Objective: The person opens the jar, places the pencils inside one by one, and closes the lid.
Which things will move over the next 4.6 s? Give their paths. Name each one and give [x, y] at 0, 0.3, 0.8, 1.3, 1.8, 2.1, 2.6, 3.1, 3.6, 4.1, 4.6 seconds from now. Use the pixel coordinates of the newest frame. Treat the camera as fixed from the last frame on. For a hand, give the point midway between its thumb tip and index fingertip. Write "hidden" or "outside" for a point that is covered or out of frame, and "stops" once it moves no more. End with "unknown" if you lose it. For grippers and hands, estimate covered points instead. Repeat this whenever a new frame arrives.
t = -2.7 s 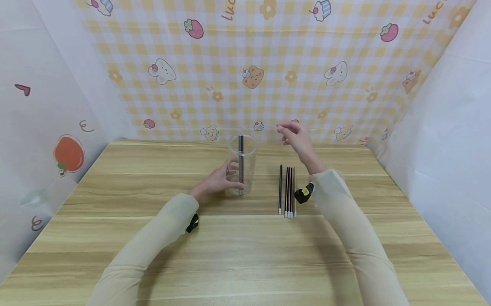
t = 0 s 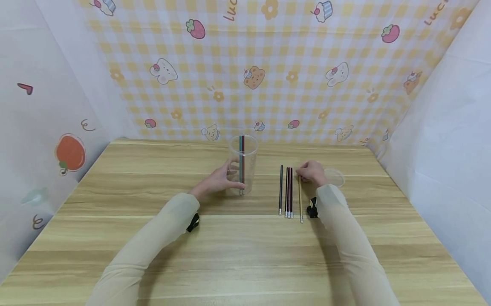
yellow pencil: [300, 197] [303, 195] [312, 178] [308, 161] [298, 137] [294, 126] [287, 112] [273, 118] [256, 138] [251, 147] [248, 155]
right hand: [297, 173] [302, 168] [315, 150] [316, 130] [310, 105] [308, 93] [310, 78] [290, 86] [272, 104] [262, 112] [255, 122]

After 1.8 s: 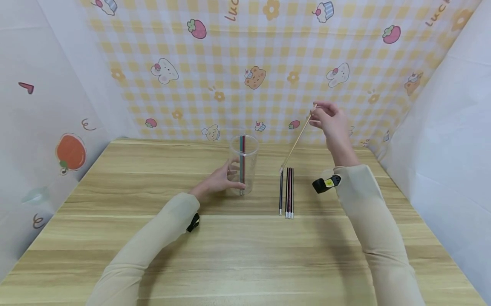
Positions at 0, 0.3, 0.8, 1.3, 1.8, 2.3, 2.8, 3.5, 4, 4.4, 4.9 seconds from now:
yellow pencil: [298, 138] [295, 127] [288, 113] [274, 118] [257, 138] [252, 147] [249, 155] [247, 159] [245, 164] stops
right hand: [311, 105] [309, 93] [311, 79] [291, 86] [273, 104] [263, 112] [256, 123] [251, 132] [248, 136] [265, 126] [289, 144]

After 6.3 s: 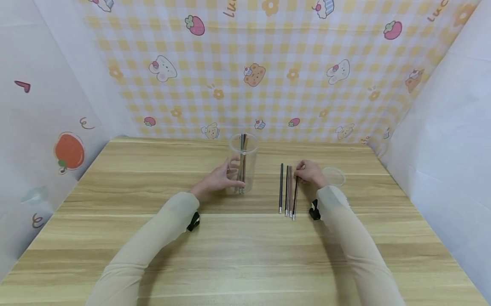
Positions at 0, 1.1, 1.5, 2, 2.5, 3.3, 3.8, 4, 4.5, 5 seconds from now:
black pencil: [295, 195] [305, 173] [300, 148] [298, 127] [277, 123] [247, 155] [243, 157] [242, 156] [240, 154] [237, 160]
right hand: [294, 173] [316, 143] [325, 122] [330, 104] [307, 98] [254, 126] [249, 129] [247, 128] [246, 125] [238, 128]

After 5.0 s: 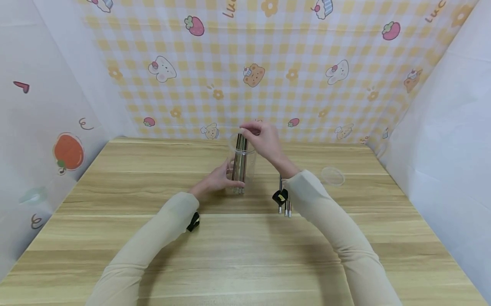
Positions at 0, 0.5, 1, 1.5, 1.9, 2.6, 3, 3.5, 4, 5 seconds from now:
red and black striped pencil: [290, 201] [290, 201] [290, 201] [290, 201] [291, 191] [296, 192] [300, 187] [308, 161] [307, 128] [263, 123]
right hand: [238, 128] [263, 121] [285, 150] [290, 171] [290, 171] [296, 167] [305, 160] [323, 132] [335, 101] [268, 91]

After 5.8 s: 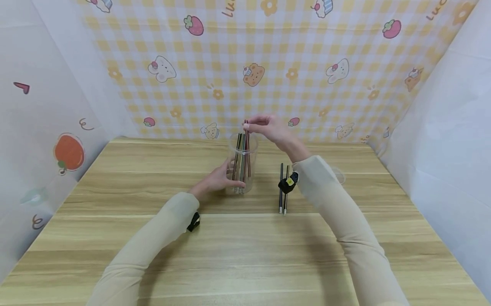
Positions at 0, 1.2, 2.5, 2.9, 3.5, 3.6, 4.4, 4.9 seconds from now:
red and black striped pencil: [248, 150] [240, 167] stops
black and yellow striped pencil: [285, 192] [285, 192] [285, 192] [286, 191] [296, 190] [296, 185] [295, 151] [282, 131]
right hand: [242, 125] [239, 129] [290, 168] [285, 172] [289, 169] [291, 162] [285, 125] [272, 107]

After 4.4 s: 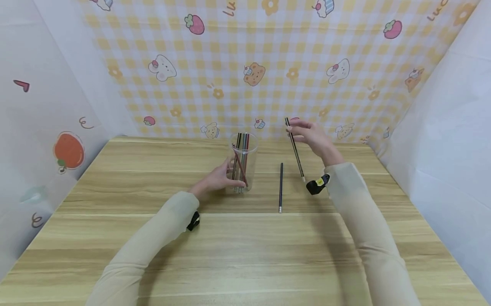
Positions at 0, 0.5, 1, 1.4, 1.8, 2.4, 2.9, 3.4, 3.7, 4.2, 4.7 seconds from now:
black and yellow striped pencil: [295, 150] [283, 131] [270, 109] [261, 98] [255, 98] [244, 136] [242, 152] [243, 168] stops
right hand: [285, 125] [273, 107] [264, 82] [257, 72] [250, 72] [233, 114] [230, 132] [236, 127] [254, 127] [277, 151] [281, 170]

